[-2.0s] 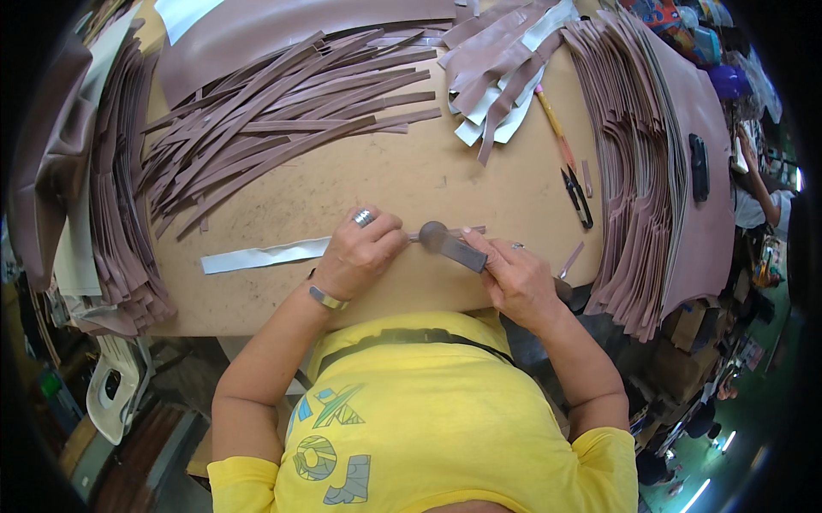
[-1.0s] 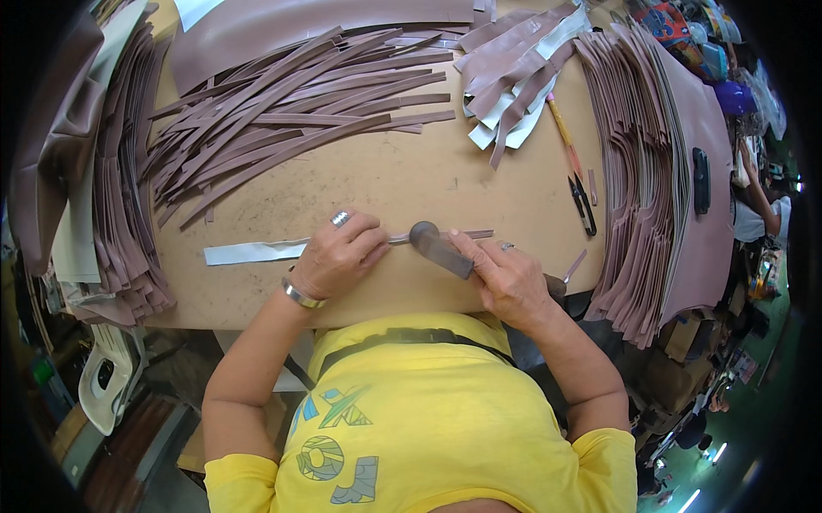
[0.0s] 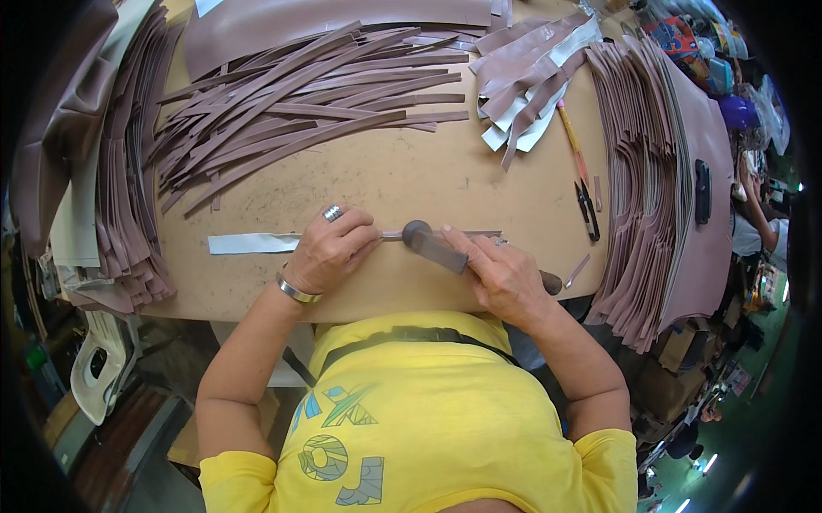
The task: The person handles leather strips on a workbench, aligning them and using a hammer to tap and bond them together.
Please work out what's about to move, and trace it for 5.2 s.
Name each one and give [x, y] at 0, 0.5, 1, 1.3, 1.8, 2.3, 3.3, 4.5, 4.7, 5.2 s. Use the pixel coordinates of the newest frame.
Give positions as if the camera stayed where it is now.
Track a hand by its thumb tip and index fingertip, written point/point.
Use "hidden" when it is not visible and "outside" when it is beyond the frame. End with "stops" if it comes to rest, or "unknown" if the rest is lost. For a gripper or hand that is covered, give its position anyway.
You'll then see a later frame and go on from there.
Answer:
metal hammer with wooden handle: [451, 256] [430, 264] [467, 267] [469, 264] [449, 267] [444, 254] [426, 254] [396, 254] [384, 256] [411, 257]
mauve leather strip with white backing: [387, 236] [381, 236] [412, 240] [400, 241] [396, 239] [388, 237] [367, 234] [344, 233] [336, 235] [358, 239]
left hand: [372, 241]/[374, 234] [372, 240]/[374, 233] [399, 249]/[403, 238] [386, 243]/[386, 237] [389, 242]/[389, 236] [373, 241]/[371, 236] [346, 239]/[344, 236] [326, 238]/[323, 230] [322, 239]/[319, 231] [339, 245]/[337, 238]
right hand: [472, 266]/[446, 224] [461, 267]/[431, 229] [488, 274]/[463, 234] [488, 275]/[464, 232] [474, 273]/[448, 231] [466, 270]/[436, 228] [453, 266]/[418, 225] [424, 263]/[386, 222] [413, 263]/[375, 221] [436, 270]/[401, 229]

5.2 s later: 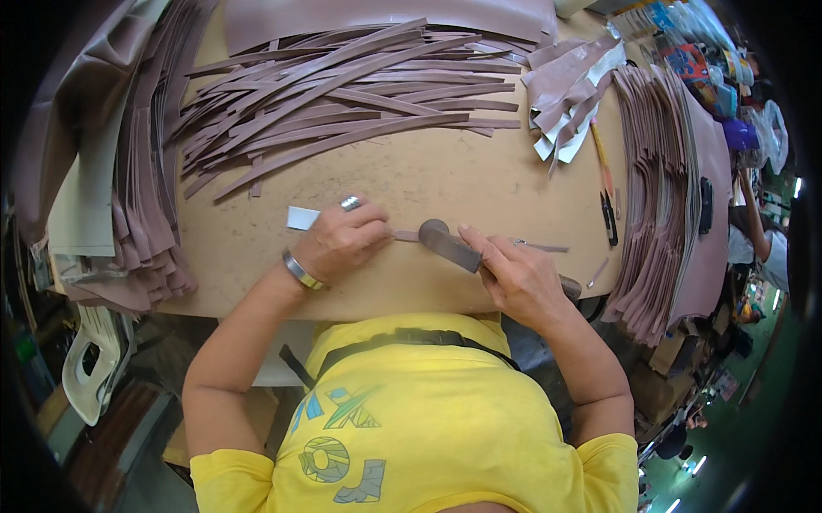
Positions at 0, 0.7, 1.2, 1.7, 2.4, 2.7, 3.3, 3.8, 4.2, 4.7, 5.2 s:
metal hammer with wooden handle: [465, 255] [445, 260] [440, 257] [433, 255] [434, 248] [431, 266] [413, 254] [406, 248] [385, 248] [372, 239] [357, 243]
mauve leather strip with white backing: [407, 236] [392, 236] [385, 233] [376, 230] [369, 228] [366, 228] [354, 227] [347, 226] [334, 225] [325, 223] [313, 220]
left hand: [386, 240]/[387, 233] [382, 240]/[385, 231] [372, 238]/[374, 229] [359, 234]/[359, 227] [350, 233]/[351, 228] [354, 234]/[354, 225] [338, 232]/[337, 226] [328, 230]/[327, 222] [325, 229]/[324, 220] [312, 228]/[311, 217] [306, 227]/[304, 216]
right hand: [485, 269]/[459, 228] [470, 269]/[442, 228] [468, 266]/[433, 226] [456, 263]/[425, 222] [455, 259]/[428, 218] [450, 264]/[422, 224] [439, 262]/[404, 219] [432, 260]/[395, 218] [412, 257]/[373, 216] [405, 252]/[359, 209] [388, 252]/[345, 213]

